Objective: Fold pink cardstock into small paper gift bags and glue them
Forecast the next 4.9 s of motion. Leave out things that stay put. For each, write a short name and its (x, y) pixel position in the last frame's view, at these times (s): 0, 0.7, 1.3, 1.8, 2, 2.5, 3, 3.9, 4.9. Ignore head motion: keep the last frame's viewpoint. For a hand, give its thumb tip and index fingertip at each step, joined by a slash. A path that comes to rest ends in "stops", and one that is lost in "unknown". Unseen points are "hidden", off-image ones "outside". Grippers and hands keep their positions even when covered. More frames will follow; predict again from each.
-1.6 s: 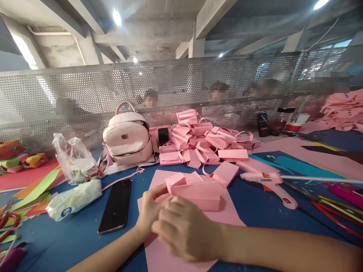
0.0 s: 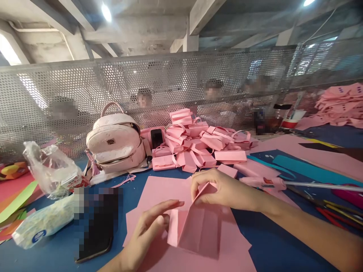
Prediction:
partly folded pink cardstock bag: (194, 224) (192, 248) (188, 262) (187, 262) (187, 262) (186, 262) (185, 260) (183, 249) (184, 209)
left hand: (164, 217)/(177, 203) (173, 231)/(169, 240) (180, 253)/(174, 259) (182, 253)/(178, 262) (183, 253)/(177, 263) (183, 253)/(178, 264) (184, 254)/(178, 264) (177, 237)/(172, 247) (164, 216)/(164, 198)
right hand: (193, 201)/(194, 202) (200, 243)/(196, 225) (193, 251)/(192, 242) (191, 247)/(190, 239) (190, 246)/(190, 238) (189, 246)/(188, 236) (187, 246)/(188, 235) (185, 241)/(188, 232) (188, 208)/(191, 210)

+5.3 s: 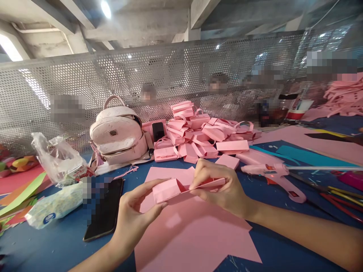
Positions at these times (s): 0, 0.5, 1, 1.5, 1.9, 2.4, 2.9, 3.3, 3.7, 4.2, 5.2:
partly folded pink cardstock bag: (185, 192) (185, 193) (183, 200) (182, 201) (182, 202) (181, 204) (181, 204) (180, 204) (179, 204) (179, 203) (171, 168)
left hand: (167, 199)/(165, 181) (167, 198)/(166, 182) (170, 203)/(170, 186) (168, 206)/(172, 192) (168, 206)/(174, 195) (168, 207)/(174, 196) (168, 207)/(176, 198) (166, 207)/(166, 205) (164, 211)/(168, 210) (166, 210)/(167, 206) (158, 179)/(164, 179)
right hand: (190, 190)/(193, 193) (190, 191)/(193, 193) (188, 199)/(192, 201) (187, 200)/(191, 201) (186, 203)/(191, 202) (185, 201)/(190, 204) (186, 202)/(189, 204) (184, 204)/(189, 206) (184, 205)/(187, 207) (183, 206)/(187, 206) (203, 153)/(196, 144)

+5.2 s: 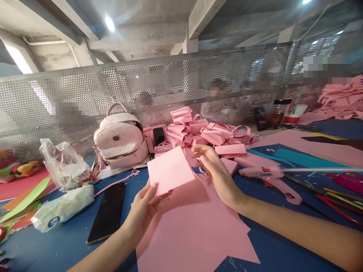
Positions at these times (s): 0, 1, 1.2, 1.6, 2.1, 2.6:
partly folded pink cardstock bag: (171, 172) (173, 187) (172, 188) (170, 192) (171, 199) (173, 199)
left hand: (159, 181)/(164, 182) (166, 190)/(151, 168) (166, 189)/(164, 173) (167, 191)/(173, 184) (171, 197)/(177, 189) (170, 196)/(178, 190)
right hand: (201, 156)/(194, 148) (187, 173)/(186, 179) (187, 175)/(186, 181) (185, 185)/(185, 188) (177, 196)/(176, 196) (179, 192)/(178, 194)

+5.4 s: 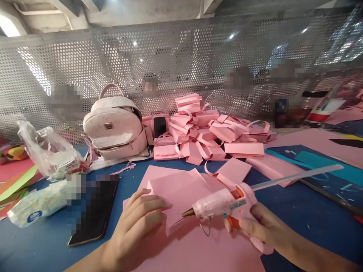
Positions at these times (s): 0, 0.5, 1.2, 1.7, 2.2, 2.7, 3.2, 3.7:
partly folded pink cardstock bag: (178, 195) (177, 196) (169, 187) (172, 188) (180, 196) stops
pink hot glue gun: hidden hidden (232, 200) (230, 198) (225, 211) (223, 216) stops
left hand: (155, 216)/(167, 218) (155, 221)/(166, 224) (151, 209)/(159, 216) (153, 213)/(161, 217) (153, 221)/(166, 222) stops

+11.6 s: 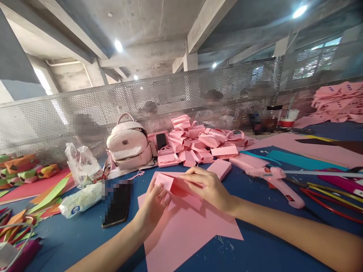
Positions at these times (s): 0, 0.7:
partly folded pink cardstock bag: (179, 188) (177, 196)
right hand: (186, 180)/(177, 180) (185, 190)/(174, 186)

